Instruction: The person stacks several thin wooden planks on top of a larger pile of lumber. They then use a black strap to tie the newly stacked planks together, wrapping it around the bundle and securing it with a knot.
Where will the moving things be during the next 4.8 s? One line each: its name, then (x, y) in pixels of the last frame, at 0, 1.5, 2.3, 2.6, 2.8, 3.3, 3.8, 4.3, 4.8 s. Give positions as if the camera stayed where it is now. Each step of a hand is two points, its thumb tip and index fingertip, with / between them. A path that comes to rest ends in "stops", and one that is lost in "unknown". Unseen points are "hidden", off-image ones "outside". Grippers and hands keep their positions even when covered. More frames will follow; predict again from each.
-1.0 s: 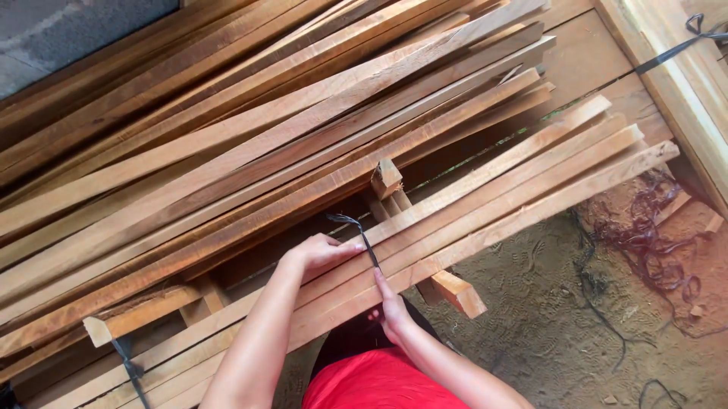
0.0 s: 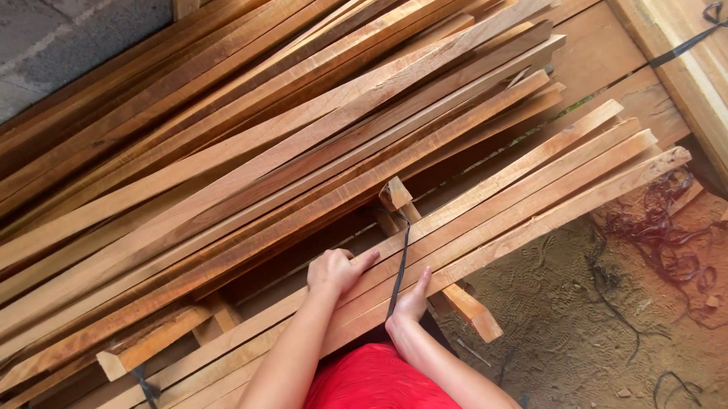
black strap: (402, 265) (402, 265) (402, 265) (402, 265) (402, 265) (402, 265) (402, 265) (402, 265) (416, 275)
bundle of thin wooden planks: (404, 264) (406, 270) (376, 279) (379, 270) (389, 274) (406, 269) (405, 266) (398, 269) (383, 272)
left hand: (377, 256)/(352, 269) (404, 282)/(382, 249) (387, 316)/(370, 269) (379, 246)/(360, 248) (392, 253)/(374, 259) (402, 258)/(367, 243) (401, 297)/(380, 251) (388, 325)/(380, 252) (384, 327)/(378, 254)
right hand: (431, 271)/(413, 273) (437, 274)/(408, 278) (402, 276)/(391, 288) (396, 274)/(393, 280) (425, 270)/(397, 267) (432, 271)/(407, 275) (436, 267)/(411, 268) (431, 265)/(404, 268) (427, 305)/(418, 305)

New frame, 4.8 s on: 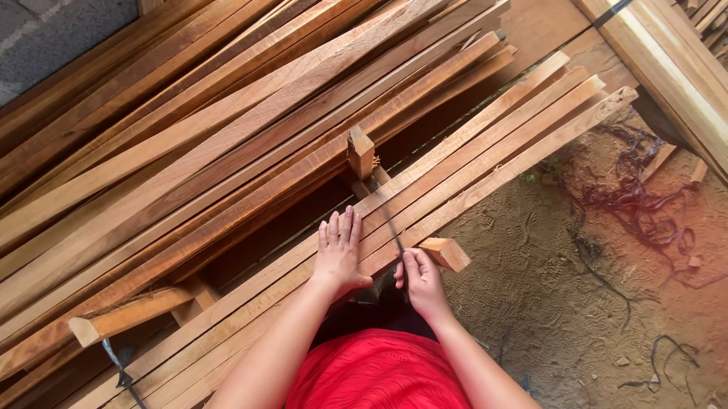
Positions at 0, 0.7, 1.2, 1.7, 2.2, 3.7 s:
black strap: (391, 224) (403, 289) (380, 253) (356, 215) (332, 175) (350, 200)
left hand: (370, 285)/(357, 214) (374, 287)/(359, 213) (334, 208)/(335, 199) (341, 218)/(345, 219) (327, 185)/(331, 192) (338, 203)/(338, 202)
right hand: (409, 257)/(400, 258) (408, 287)/(407, 287) (388, 267)/(383, 267) (378, 270)/(374, 271) (387, 287)/(384, 292) (371, 229)/(365, 231)

